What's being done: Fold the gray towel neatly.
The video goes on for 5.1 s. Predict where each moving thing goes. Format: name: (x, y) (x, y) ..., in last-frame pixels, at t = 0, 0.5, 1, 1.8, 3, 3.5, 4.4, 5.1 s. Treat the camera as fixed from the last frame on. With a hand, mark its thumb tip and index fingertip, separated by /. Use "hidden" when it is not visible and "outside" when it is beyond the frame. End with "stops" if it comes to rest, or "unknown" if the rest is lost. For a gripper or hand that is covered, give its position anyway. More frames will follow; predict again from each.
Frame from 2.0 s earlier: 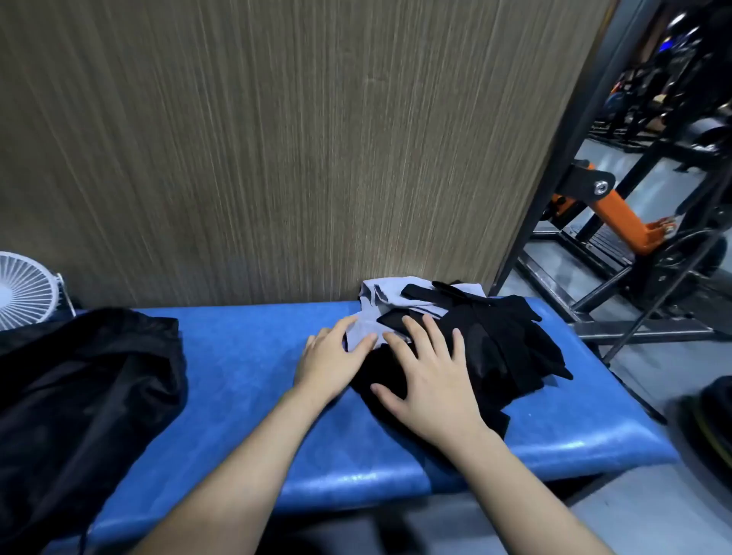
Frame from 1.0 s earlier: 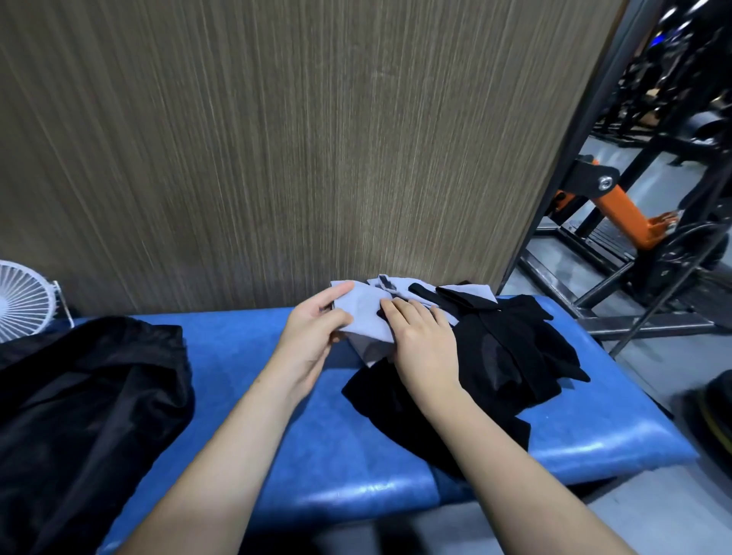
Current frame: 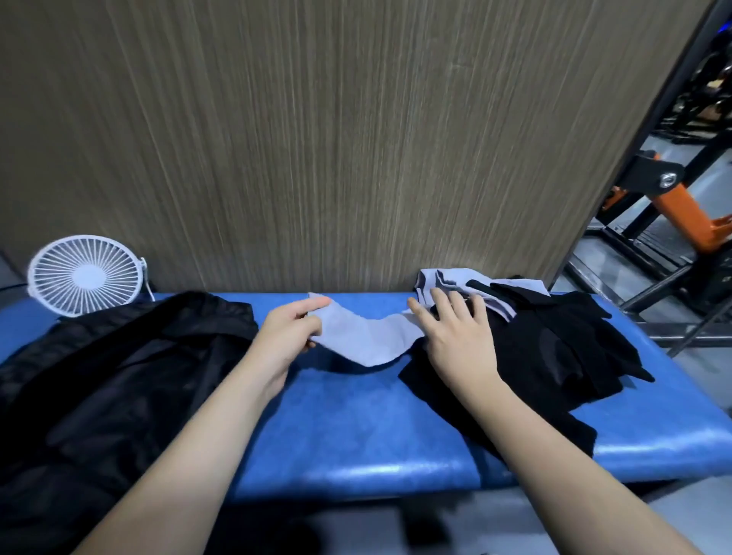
gray towel: (366, 335) (318, 353) (345, 435) (356, 439) (425, 425) (364, 432) (370, 424) (354, 425)
left hand: (315, 331)/(332, 301) (238, 370)/(268, 327) (262, 458)/(285, 414) (323, 477)/(326, 411) (392, 460)/(395, 410) (331, 432)/(344, 405) (350, 418)/(329, 424) (327, 409)/(325, 377)
right hand: (439, 326)/(424, 299) (426, 357)/(394, 329) (443, 457)/(402, 420) (410, 469)/(396, 403) (509, 428)/(496, 426) (415, 430)/(389, 419) (407, 428)/(399, 404) (389, 437)/(383, 403)

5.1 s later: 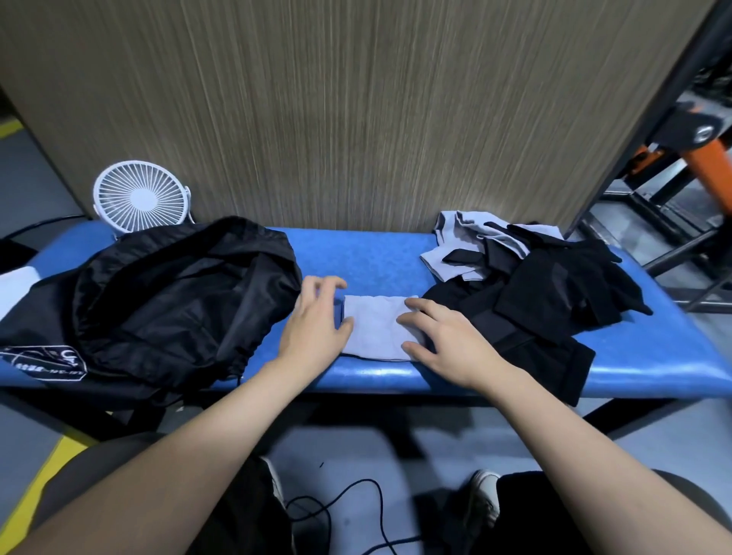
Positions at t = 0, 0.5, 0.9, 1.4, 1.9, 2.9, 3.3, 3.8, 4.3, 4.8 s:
gray towel: (377, 327) (372, 329) (341, 326) (347, 325) (344, 337) stops
gray towel: (443, 262) (443, 262) (443, 262) (438, 256) (428, 261) (391, 269) (375, 287) (370, 322) (372, 321) (394, 325)
left hand: (354, 318)/(352, 291) (364, 338)/(369, 299) (334, 337)/(339, 299) (391, 302)/(389, 273) (407, 274)/(401, 256) (346, 268)/(370, 247) (318, 290)/(335, 271) (321, 332)/(327, 307) (334, 340)/(331, 308) (351, 338)/(350, 310)
right hand: (406, 344)/(402, 318) (390, 346)/(387, 310) (363, 344)/(357, 314) (456, 282)/(449, 277) (445, 258)/(447, 269) (458, 276)/(449, 274) (451, 302)/(436, 274) (442, 335)/(428, 321) (436, 324)/(425, 305) (448, 318)/(437, 304)

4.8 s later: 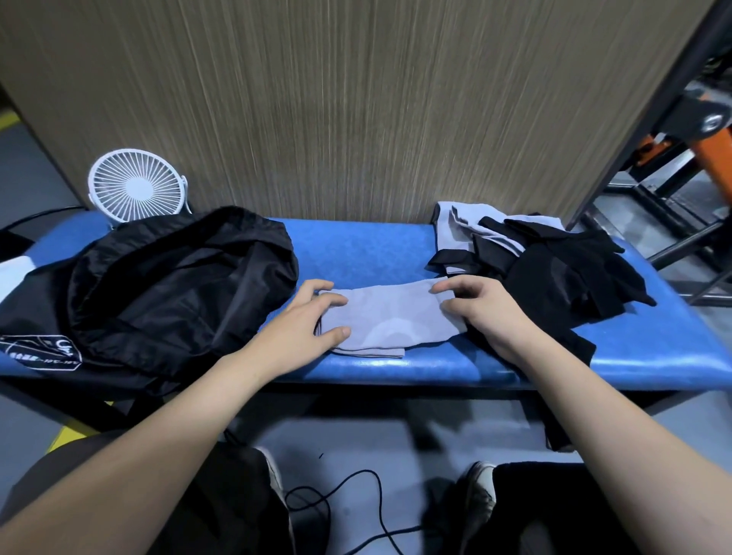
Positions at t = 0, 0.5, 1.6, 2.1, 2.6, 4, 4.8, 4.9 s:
gray towel: (391, 316) (405, 319) (386, 324) (385, 318) (381, 319) (368, 309) (360, 316) (360, 316)
gray towel: (485, 228) (485, 228) (485, 228) (485, 228) (485, 228) (485, 228) (466, 219) (465, 219)
left hand: (347, 329)/(347, 301) (344, 321)/(352, 306) (362, 323)/(349, 307) (368, 314)/(349, 317) (353, 315)/(349, 320) (361, 304)/(358, 276) (442, 240)/(433, 220) (441, 239)/(432, 220)
right hand: (446, 309)/(435, 294) (465, 301)/(451, 293) (404, 301)/(393, 293) (404, 332)/(400, 311) (400, 334)/(398, 309) (385, 309)/(381, 283) (484, 236)/(488, 228) (484, 237)/(487, 230)

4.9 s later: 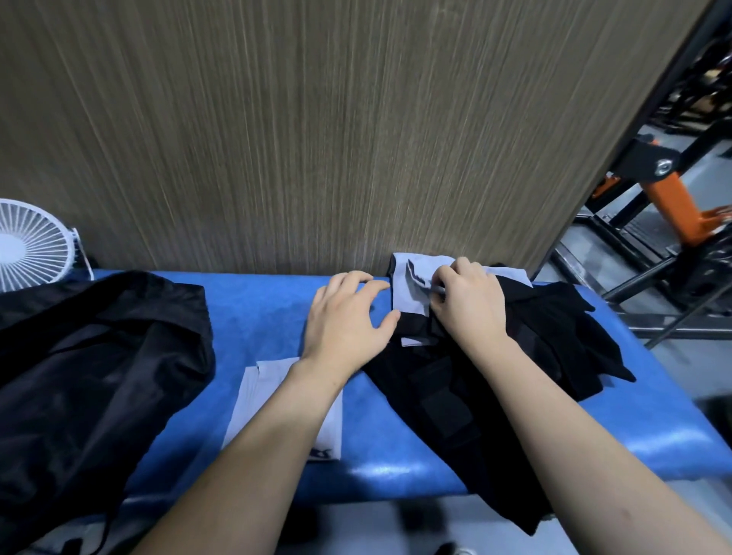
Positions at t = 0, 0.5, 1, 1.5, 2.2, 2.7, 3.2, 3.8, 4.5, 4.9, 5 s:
gray towel: (423, 279) (384, 288) (363, 314) (358, 317) (325, 322) (304, 351) (334, 410) (342, 414) (344, 419) (312, 424) (301, 424)
left hand: (393, 309)/(384, 284) (388, 284)/(383, 296) (347, 319)/(337, 291) (305, 322)/(307, 290) (288, 325)/(293, 286) (208, 344)/(233, 311) (243, 418)/(256, 399) (255, 422)/(267, 394) (282, 418)/(291, 389) (258, 408)/(260, 388) (260, 411)/(263, 391)
right hand: (446, 298)/(448, 291) (416, 302)/(416, 312) (395, 348)/(385, 317) (472, 340)/(465, 322) (364, 369)/(372, 322) (440, 374)/(409, 338) (448, 409)/(420, 389) (463, 418)/(430, 419) (461, 412)/(432, 401) (409, 396)/(392, 386) (383, 396)/(363, 387)

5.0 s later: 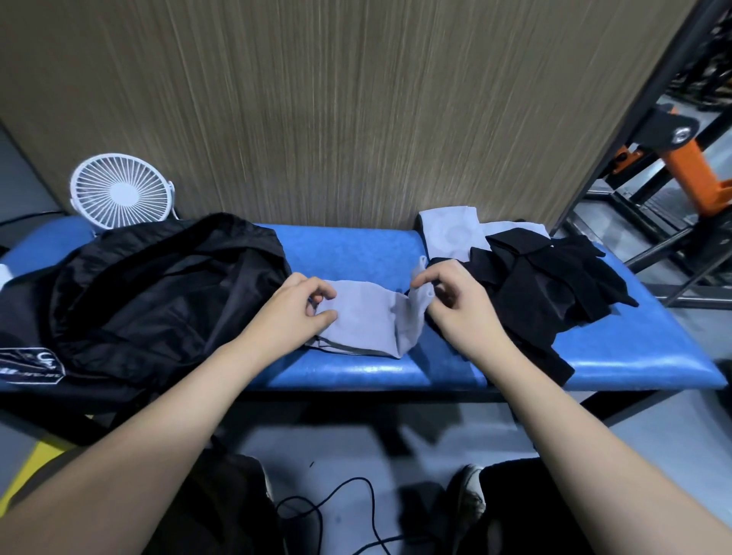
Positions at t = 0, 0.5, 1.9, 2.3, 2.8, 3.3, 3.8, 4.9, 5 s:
gray towel: (368, 317) (337, 312) (338, 304) (347, 304) (342, 299) stops
gray towel: (452, 232) (452, 232) (452, 232) (452, 232) (452, 232) (447, 235) (446, 236) (524, 128) (536, 164)
left hand: (332, 314)/(334, 299) (318, 300)/(333, 283) (305, 309)/(328, 292) (330, 276)/(333, 263) (396, 251)/(397, 232) (409, 234)/(408, 210) (418, 235)/(414, 209) (505, 89)/(509, 82) (512, 95)/(512, 93)
right hand: (429, 301)/(415, 291) (349, 314)/(335, 300) (355, 329)/(357, 284) (389, 303)/(391, 281) (455, 237)/(459, 225) (461, 224)/(471, 208) (463, 217)/(457, 212) (565, 87)/(559, 71) (570, 99)/(563, 83)

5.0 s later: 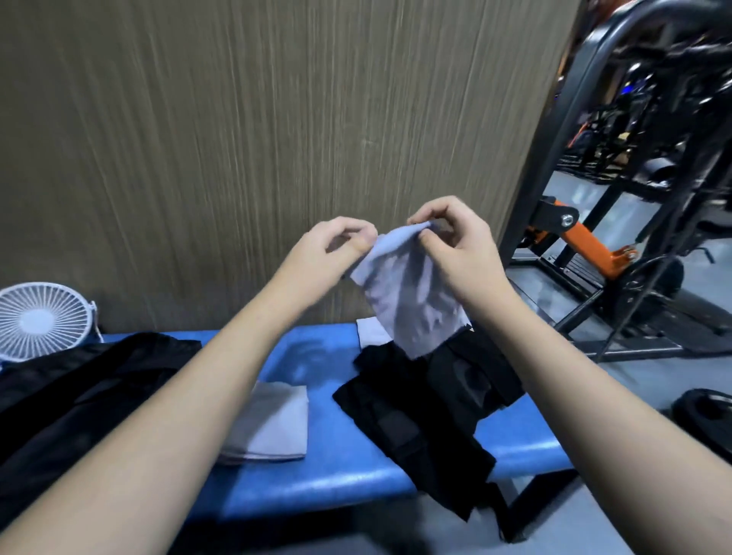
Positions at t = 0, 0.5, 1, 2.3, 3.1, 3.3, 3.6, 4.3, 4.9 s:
gray towel: (409, 288) (385, 424) (381, 450) (404, 424) (396, 432) (378, 434) (360, 435) (369, 415) (276, 401)
left hand: (377, 239)/(380, 234) (376, 397)/(379, 360) (336, 408)/(345, 416) (354, 432)/(355, 395) (340, 438)/(358, 402) (340, 438)/(357, 400) (355, 409)/(348, 376) (329, 426)/(352, 396) (237, 414)/(254, 386)
right hand: (427, 236)/(417, 227) (395, 367)/(384, 366) (387, 429)/(386, 410) (455, 427)/(454, 409) (448, 429)/(432, 407) (410, 437)/(393, 415) (369, 449)/(353, 408) (401, 420)/(395, 398) (304, 422)/(299, 399)

